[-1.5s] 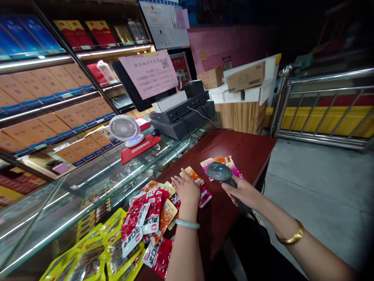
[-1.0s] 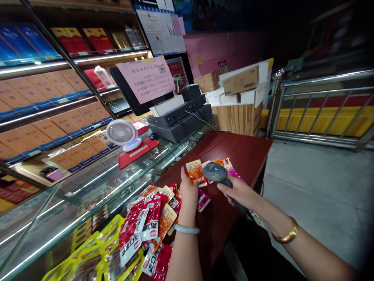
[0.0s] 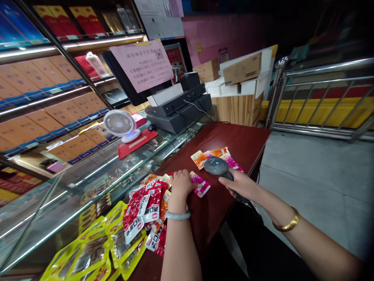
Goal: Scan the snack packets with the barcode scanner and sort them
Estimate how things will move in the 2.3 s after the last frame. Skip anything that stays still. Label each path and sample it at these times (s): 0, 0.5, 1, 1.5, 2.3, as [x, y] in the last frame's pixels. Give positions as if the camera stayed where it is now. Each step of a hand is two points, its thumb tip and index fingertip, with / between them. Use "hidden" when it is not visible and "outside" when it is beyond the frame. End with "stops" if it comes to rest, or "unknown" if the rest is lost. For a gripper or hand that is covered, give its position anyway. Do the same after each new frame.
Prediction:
magenta snack packet: [199, 184] [205, 190] [196, 171] [189, 165] [199, 154]
left hand: [197, 184]/[188, 176] [200, 178]/[196, 173] [193, 166]/[190, 166] [185, 162]/[183, 164] [209, 174]/[205, 160]
right hand: [218, 179]/[220, 178] [219, 180]/[221, 180] [220, 181]/[221, 180] [217, 186]/[216, 181] [221, 167]/[224, 173]

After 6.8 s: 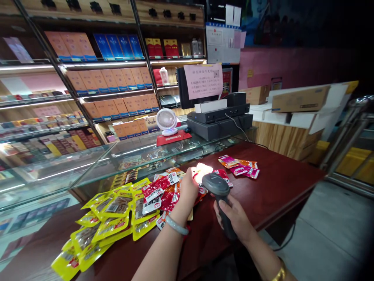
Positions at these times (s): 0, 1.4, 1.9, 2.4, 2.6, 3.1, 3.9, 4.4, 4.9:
red snack packet: [202, 172] [220, 157] stops
orange snack packet: hidden [198, 175] [190, 173] [218, 169] [218, 169] [218, 169] [218, 169] hidden hidden
orange snack packet: hidden hidden hidden [188, 176] [187, 177] [196, 180] [204, 172] [216, 168] [216, 168]
left hand: [199, 174]/[199, 170] [198, 182]/[192, 175] [186, 170]/[183, 169] [191, 178]/[187, 171] [193, 181]/[181, 181] [195, 179]/[188, 176] [205, 182]/[200, 176] [198, 184]/[194, 178] [202, 185]/[190, 177]

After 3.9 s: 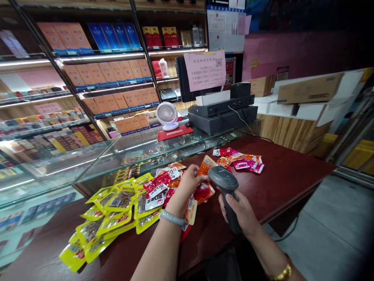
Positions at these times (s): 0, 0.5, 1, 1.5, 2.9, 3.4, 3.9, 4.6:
orange snack packet: [206, 166] [219, 163] [219, 163] [219, 163] [219, 163] [219, 163] hidden hidden
orange snack packet: hidden [207, 182] [207, 182] [207, 182] [216, 187] [241, 188] [245, 187] [245, 187]
red snack packet: [203, 192] [203, 192] [203, 192] [203, 192] [208, 197] [217, 178] [227, 163] [228, 168]
orange snack packet: hidden hidden hidden hidden hidden hidden [190, 177] [199, 174]
left hand: [207, 177]/[202, 170] [201, 179]/[196, 172] [204, 179]/[192, 172] [201, 180]/[193, 168] [220, 191]/[215, 166] [214, 191]/[206, 176] [217, 177]/[214, 169] [192, 176]/[192, 174]
right hand: [225, 194]/[224, 200] [224, 193]/[221, 194] [223, 194]/[221, 195] [224, 193]/[220, 192] [230, 189]/[225, 192] [230, 189]/[227, 195] [229, 189]/[226, 195] [223, 190]/[224, 198]

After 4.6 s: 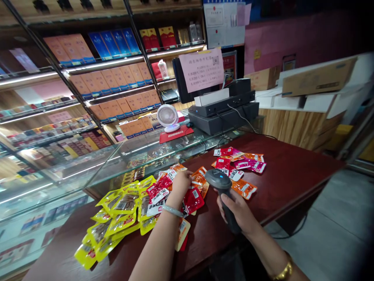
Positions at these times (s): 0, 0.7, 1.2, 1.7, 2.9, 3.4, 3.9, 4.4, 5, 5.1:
orange snack packet: [198, 176] [193, 164] [210, 162] [210, 162] [210, 162] hidden hidden hidden hidden hidden
orange snack packet: [202, 187] [202, 187] [202, 187] [199, 188] hidden [207, 168] [207, 168] hidden hidden hidden
orange snack packet: hidden hidden hidden [198, 197] [198, 197] [201, 193] [200, 183] [201, 178] [207, 167] [207, 167]
red snack packet: [193, 200] [193, 200] [193, 200] [193, 200] [193, 200] [193, 200] [193, 200] [193, 200] [189, 211] [190, 211]
left hand: [193, 178]/[193, 176] [188, 168]/[187, 170] [203, 191]/[196, 188] [199, 194]/[193, 185] unknown
right hand: [220, 194]/[222, 201] [220, 197]/[221, 203] [220, 197]/[222, 201] [220, 196]/[220, 198] [219, 199]/[213, 199] [219, 198]/[214, 197] [221, 195]/[218, 194] [221, 196]/[218, 194] [220, 196]/[222, 201] [220, 196]/[222, 200]

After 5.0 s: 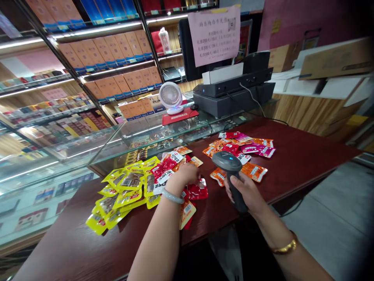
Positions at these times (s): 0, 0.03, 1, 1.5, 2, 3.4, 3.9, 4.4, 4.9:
red snack packet: [198, 189] [198, 189] [221, 159] [230, 148] stops
orange snack packet: [196, 162] [196, 162] [196, 162] [196, 162] [196, 160] [216, 147] [212, 151] stops
orange snack packet: [183, 151] [183, 151] [183, 151] [183, 151] [183, 151] [183, 151] [187, 151] [192, 139] [202, 141]
right hand: [230, 176]/[230, 181] [230, 176]/[230, 181] [228, 180]/[226, 182] [228, 176]/[229, 182] [228, 175]/[223, 176] [228, 176]/[229, 182] [226, 172]/[221, 175] [222, 174]/[224, 180] [224, 179]/[227, 185]

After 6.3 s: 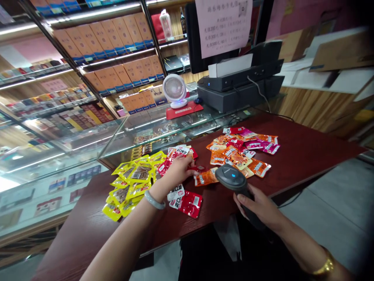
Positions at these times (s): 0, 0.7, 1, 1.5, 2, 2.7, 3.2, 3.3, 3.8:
gray handheld barcode scanner: [240, 189] [250, 176] [252, 176] [247, 180] [250, 176] [237, 190] [239, 190] [239, 187] [239, 182]
orange snack packet: [206, 177] [212, 175] [212, 175] [210, 163] [231, 149] [233, 158] [233, 158] [233, 158] hidden
red snack packet: [197, 169] [219, 149] [221, 153] [221, 153] [221, 153] [221, 153] [221, 153] [221, 153] hidden
red snack packet: [188, 204] [188, 204] [188, 204] [188, 204] [188, 204] [200, 186] [203, 173] [204, 173] [223, 153]
left hand: [197, 173]/[193, 167] [215, 150]/[212, 147] [218, 166]/[212, 156] [208, 169]/[201, 160] [221, 160]/[219, 149] [199, 183]/[195, 177] [197, 166]/[196, 165] [198, 166]/[197, 166] [212, 154]/[211, 151]
right hand: [235, 195]/[236, 196] [246, 177]/[247, 183] [248, 177]/[250, 183] [245, 183]/[243, 185] [248, 180]/[249, 185] [234, 196]/[235, 198] [235, 195]/[235, 194] [235, 193]/[235, 193] [234, 186]/[236, 188]

